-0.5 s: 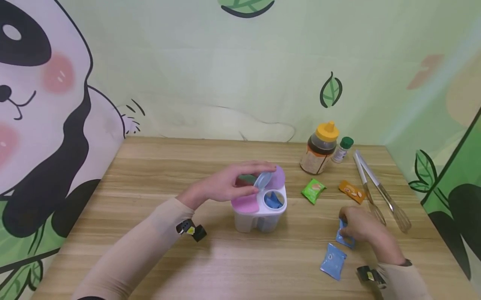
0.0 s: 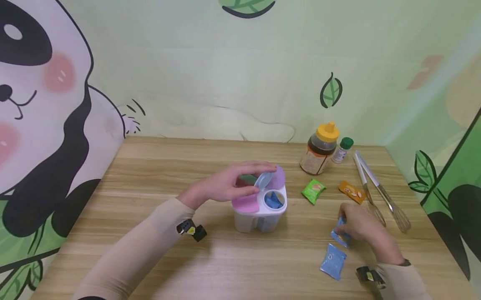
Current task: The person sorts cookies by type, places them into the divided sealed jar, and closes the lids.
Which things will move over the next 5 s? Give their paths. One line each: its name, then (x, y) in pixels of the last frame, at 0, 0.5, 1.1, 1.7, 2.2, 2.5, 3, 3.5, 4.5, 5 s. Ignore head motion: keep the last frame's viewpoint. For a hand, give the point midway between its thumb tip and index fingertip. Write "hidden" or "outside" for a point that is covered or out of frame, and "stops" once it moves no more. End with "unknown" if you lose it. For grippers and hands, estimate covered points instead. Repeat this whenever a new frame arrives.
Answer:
blue cookie packet: (341, 233) (337, 224) (331, 214) (318, 203) (310, 198) (307, 196) (300, 195) (292, 192) (279, 197) (272, 199)
right hand: (327, 220) (322, 216) (319, 205) (311, 197) (305, 192) (303, 191) (299, 188) (292, 186) (277, 193) (268, 199)

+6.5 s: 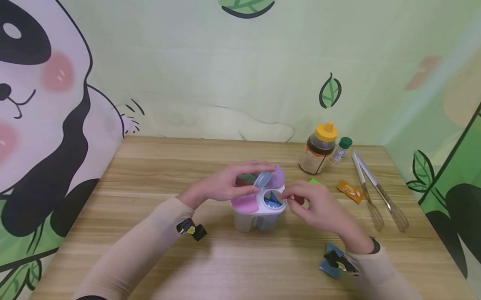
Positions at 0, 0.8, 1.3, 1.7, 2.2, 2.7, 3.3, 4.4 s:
blue cookie packet: (331, 261) (331, 261) (331, 261) (331, 261) (331, 261) (332, 261) (329, 256) (315, 216)
right hand: (280, 196) (299, 204) (303, 212) (309, 219) (314, 231) (317, 243) (315, 242) (311, 211)

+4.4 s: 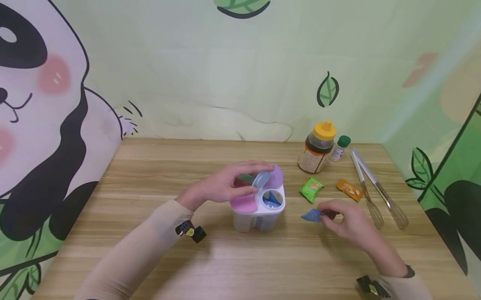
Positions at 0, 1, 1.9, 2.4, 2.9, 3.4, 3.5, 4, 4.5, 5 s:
blue cookie packet: (313, 216) (299, 192) (276, 194) (274, 197) (271, 199) (270, 199) (269, 199) (271, 202) stops
right hand: (310, 210) (299, 189) (278, 189) (275, 191) (270, 195) (267, 197) (266, 197) (272, 204) (267, 201) (269, 201)

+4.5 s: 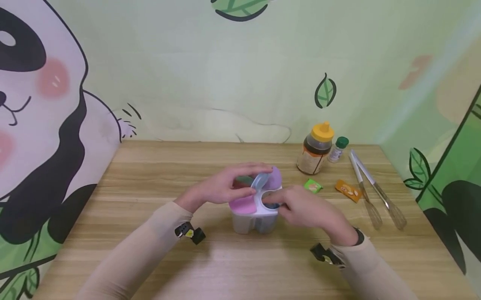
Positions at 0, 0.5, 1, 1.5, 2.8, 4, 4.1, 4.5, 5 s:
left hand: (259, 180) (260, 180) (262, 183) (267, 189) (267, 205) (259, 198) (255, 190) (241, 169) (237, 170)
right hand: (265, 202) (268, 202) (277, 197) (292, 184) (302, 178) (303, 180) stops

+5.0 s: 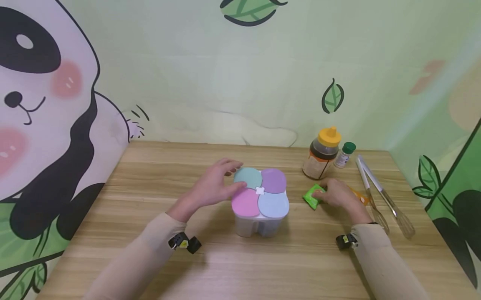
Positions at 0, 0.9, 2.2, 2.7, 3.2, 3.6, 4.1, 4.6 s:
left hand: (242, 173) (242, 176) (243, 171) (251, 180) (248, 190) (247, 188) (247, 184) (247, 182)

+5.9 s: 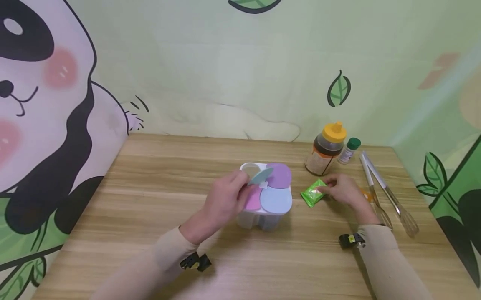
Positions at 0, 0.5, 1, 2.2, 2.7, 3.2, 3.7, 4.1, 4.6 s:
green cookie packet: (313, 193) (311, 186) (311, 167) (278, 152) (266, 155) (258, 157) (255, 162) (253, 167) (252, 170)
right hand: (311, 183) (310, 176) (311, 162) (282, 148) (271, 151) (264, 153) (262, 157) (258, 160) (259, 163)

